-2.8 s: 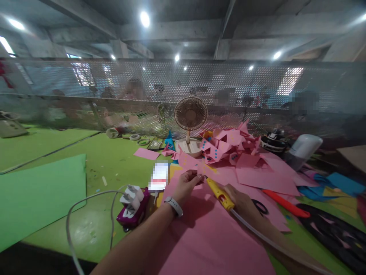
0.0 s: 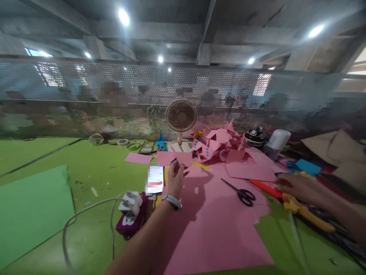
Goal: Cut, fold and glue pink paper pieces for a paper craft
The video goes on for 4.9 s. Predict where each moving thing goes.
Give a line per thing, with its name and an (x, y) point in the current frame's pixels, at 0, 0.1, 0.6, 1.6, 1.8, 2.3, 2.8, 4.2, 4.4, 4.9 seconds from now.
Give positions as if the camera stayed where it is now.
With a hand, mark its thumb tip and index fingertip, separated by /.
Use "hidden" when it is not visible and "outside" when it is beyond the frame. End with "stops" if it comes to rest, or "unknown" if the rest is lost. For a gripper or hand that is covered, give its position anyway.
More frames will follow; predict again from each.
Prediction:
folded pink paper piece with decorations: (174, 159) (172, 158) (170, 158) (174, 160) (183, 163) (190, 162) (189, 164) stops
left hand: (184, 165)/(181, 161) (182, 164)/(179, 160) (179, 162)/(176, 159) (183, 165)/(180, 162) (191, 169)/(187, 165) (201, 173)/(196, 169) (202, 174)/(197, 169) (202, 174)/(198, 168) (203, 173)/(198, 169) (204, 174)/(201, 170)
right hand: (268, 184)/(269, 185) (251, 177)/(251, 180) (186, 173)/(185, 173) (193, 173)/(193, 175) (200, 173)/(200, 175) (204, 173)/(203, 175) (205, 175)/(203, 175) (205, 174)/(204, 176) stops

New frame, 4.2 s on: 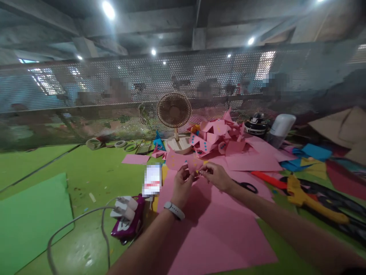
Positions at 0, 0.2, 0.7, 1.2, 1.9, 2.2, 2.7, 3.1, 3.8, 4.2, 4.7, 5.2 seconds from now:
right hand: (201, 172)/(200, 174) (201, 169)/(200, 171) (201, 169)/(200, 171) (200, 170)/(199, 171) (202, 171)/(201, 172) (202, 170)/(202, 171) (203, 171)/(201, 172) (202, 171)/(201, 173) (202, 171)/(200, 173) (202, 171)/(201, 173) (202, 172)/(202, 173) (203, 165)/(204, 163)

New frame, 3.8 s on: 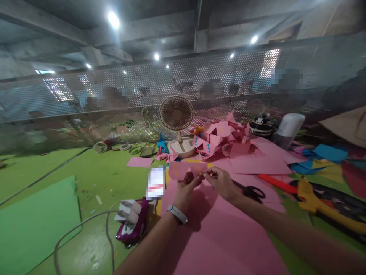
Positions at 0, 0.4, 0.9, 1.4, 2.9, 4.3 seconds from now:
left hand: (202, 177)/(201, 172) (201, 176)/(201, 173) (202, 177)/(201, 173) (201, 177)/(198, 176) (199, 176)/(198, 178) (204, 178)/(204, 184)
right hand: (205, 174)/(204, 175) (205, 174)/(204, 176) (205, 175)/(205, 176) (206, 168)/(207, 166) (211, 164)/(207, 163) (206, 171)/(206, 174)

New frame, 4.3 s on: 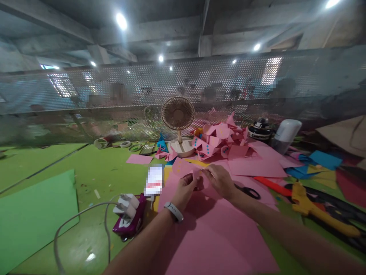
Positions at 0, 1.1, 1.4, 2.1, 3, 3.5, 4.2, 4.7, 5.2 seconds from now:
folded pink paper piece with decorations: (192, 170) (190, 168) (188, 166) (188, 166) (185, 165) (194, 164) (194, 161) (196, 143) (211, 116)
left hand: (202, 176)/(202, 182) (197, 173)/(196, 182) (196, 172)/(196, 180) (197, 172)/(197, 180) (194, 174)/(195, 170) (183, 167)/(181, 169) (176, 166)/(177, 165) stops
right hand: (205, 170)/(204, 173) (206, 165)/(207, 166) (201, 175)/(202, 170) (202, 173)/(202, 173) (205, 167)/(205, 169) (217, 154)/(214, 158) (207, 156)/(210, 161) (208, 147)/(210, 149) (218, 126)/(219, 125)

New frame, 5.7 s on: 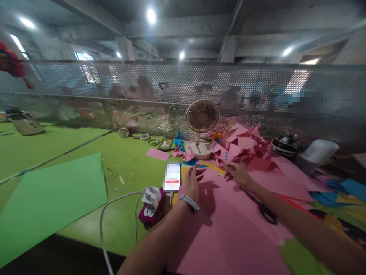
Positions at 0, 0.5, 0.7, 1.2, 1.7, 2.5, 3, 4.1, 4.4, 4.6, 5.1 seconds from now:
small pink paper scrap: hidden hidden hidden hidden (200, 174) (199, 172) (212, 174) (226, 186) (217, 181) (216, 179) (212, 174)
left hand: (196, 166)/(200, 166) (191, 160)/(194, 159) (192, 161)/(195, 160) (194, 163)/(197, 162) (196, 164)/(199, 162) (196, 165)/(198, 164) (209, 173)/(210, 174) (222, 186)/(224, 186) (220, 179)/(220, 180) (219, 178)/(219, 179) (216, 173)/(215, 173)
right hand: (223, 165)/(222, 168) (214, 187)/(216, 191) (207, 180)/(205, 177) (205, 177)/(206, 178) (203, 178)/(202, 178) (200, 178)/(197, 181) (217, 176)/(216, 180) (235, 186)/(231, 185) (258, 193)/(252, 191) (276, 207)/(268, 202) (247, 189)/(243, 192)

